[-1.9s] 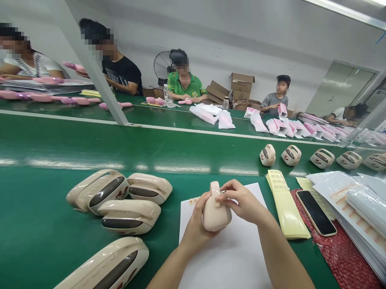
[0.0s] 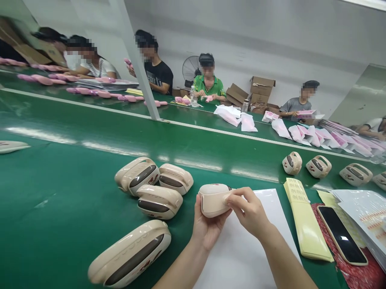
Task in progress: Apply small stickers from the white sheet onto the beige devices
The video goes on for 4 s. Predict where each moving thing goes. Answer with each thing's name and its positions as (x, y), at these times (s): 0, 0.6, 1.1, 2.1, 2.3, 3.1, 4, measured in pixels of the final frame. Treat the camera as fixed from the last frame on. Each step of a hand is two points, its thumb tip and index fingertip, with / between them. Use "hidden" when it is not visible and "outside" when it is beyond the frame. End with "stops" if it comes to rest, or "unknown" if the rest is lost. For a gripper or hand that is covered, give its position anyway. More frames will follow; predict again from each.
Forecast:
beige portable speaker with handle: (215, 200) (215, 199) (209, 198) (206, 200) (206, 200) (213, 203) (214, 203)
left hand: (203, 192)/(217, 182) (202, 193)/(217, 181) (192, 198)/(198, 183) (190, 204)/(199, 185) (190, 204)/(198, 184) (197, 200)/(213, 185) (199, 201)/(215, 190)
right hand: (233, 200)/(224, 203) (233, 201)/(226, 202) (231, 198)/(231, 195) (227, 202)/(234, 197) stops

